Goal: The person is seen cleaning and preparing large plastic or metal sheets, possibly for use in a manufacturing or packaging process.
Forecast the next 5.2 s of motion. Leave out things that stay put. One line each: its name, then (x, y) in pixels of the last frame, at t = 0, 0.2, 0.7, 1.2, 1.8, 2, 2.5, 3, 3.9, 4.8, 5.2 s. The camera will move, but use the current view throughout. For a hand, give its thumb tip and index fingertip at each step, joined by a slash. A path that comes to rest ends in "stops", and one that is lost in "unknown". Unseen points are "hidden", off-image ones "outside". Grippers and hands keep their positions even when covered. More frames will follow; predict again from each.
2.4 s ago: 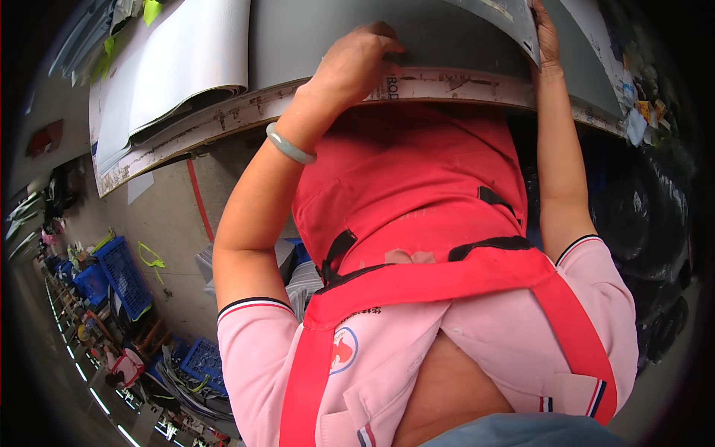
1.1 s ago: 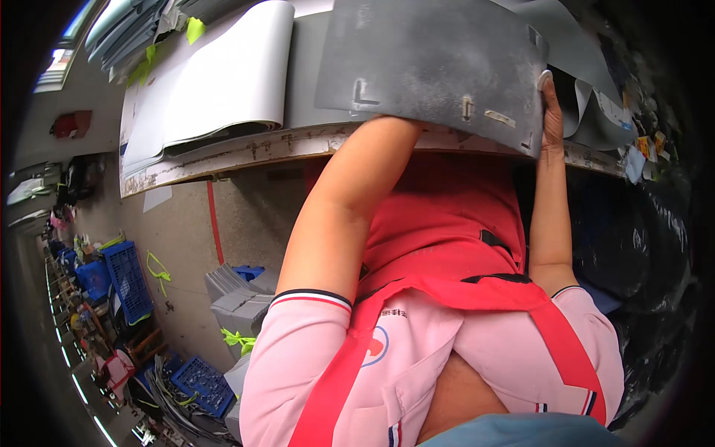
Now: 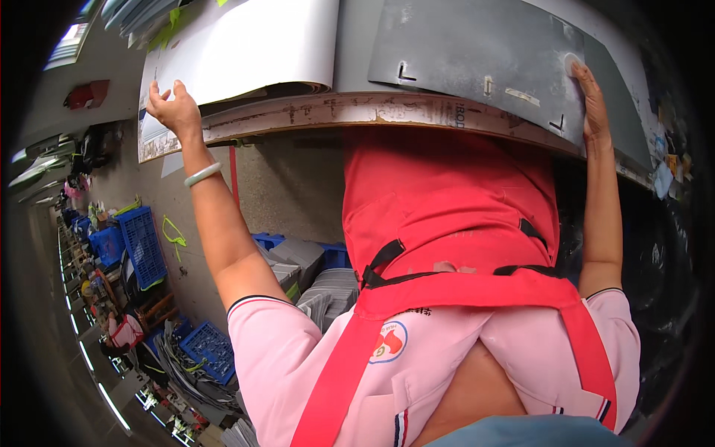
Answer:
dark gray slotted template: (486, 54) (484, 53) (475, 60) (478, 66) (479, 63) (476, 57) (480, 59) (474, 54) stops
white round chalk: (572, 64) (562, 56) hidden hidden hidden hidden hidden (566, 65) (562, 109) (538, 17) (543, 19)
gray sheet with white backing: (246, 45) (279, 35) stops
left hand: (187, 76)/(168, 81) (352, 47)/(354, 37) (414, 93)/(412, 78) (411, 92)/(414, 84) (413, 92)/(414, 84) (409, 94)/(410, 85) (444, 91)/(442, 76) (505, 72)/(498, 67) (505, 68)/(505, 52) (497, 74)/(503, 59) (498, 73)/(506, 58)
right hand: (575, 68)/(565, 63) (563, 56)/(559, 56) (557, 51)/(560, 58) (558, 53)/(560, 61) (560, 54)/(562, 62) (555, 54)/(558, 62) (558, 54)/(561, 59) (580, 74)/(573, 75) (558, 103)/(559, 98) (530, 13)/(534, 16) (540, 15)/(540, 13)

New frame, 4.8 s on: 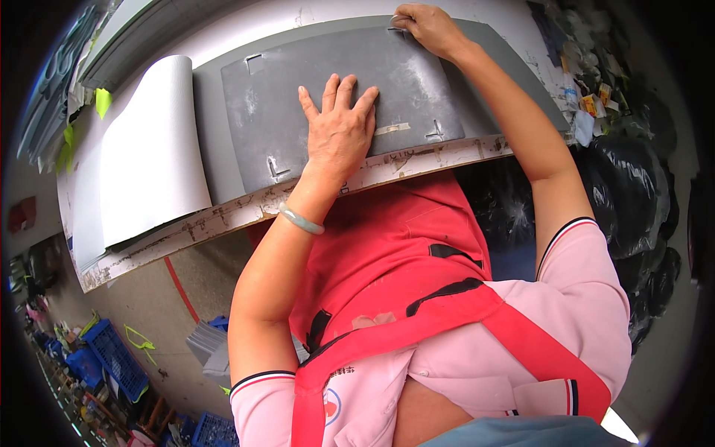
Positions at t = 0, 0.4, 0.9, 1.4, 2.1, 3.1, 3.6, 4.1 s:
white round chalk: (398, 21) (404, 21) (352, 23) (248, 53) (261, 61) (276, 160) (388, 46) (431, 41)
left hand: (365, 111)/(367, 92) (366, 110)/(370, 90) (369, 108)/(370, 89) (374, 106)/(374, 85) (379, 104)/(374, 83) (380, 101)/(373, 78) (377, 98)/(370, 82) (361, 103)/(359, 83)
right hand: (388, 21)/(394, 21) (399, 18)/(400, 16) (355, 23)/(354, 20) (244, 54)/(252, 50) (256, 56)/(257, 59) (275, 170)/(274, 154) (380, 53)/(384, 54) (434, 36)/(433, 37)

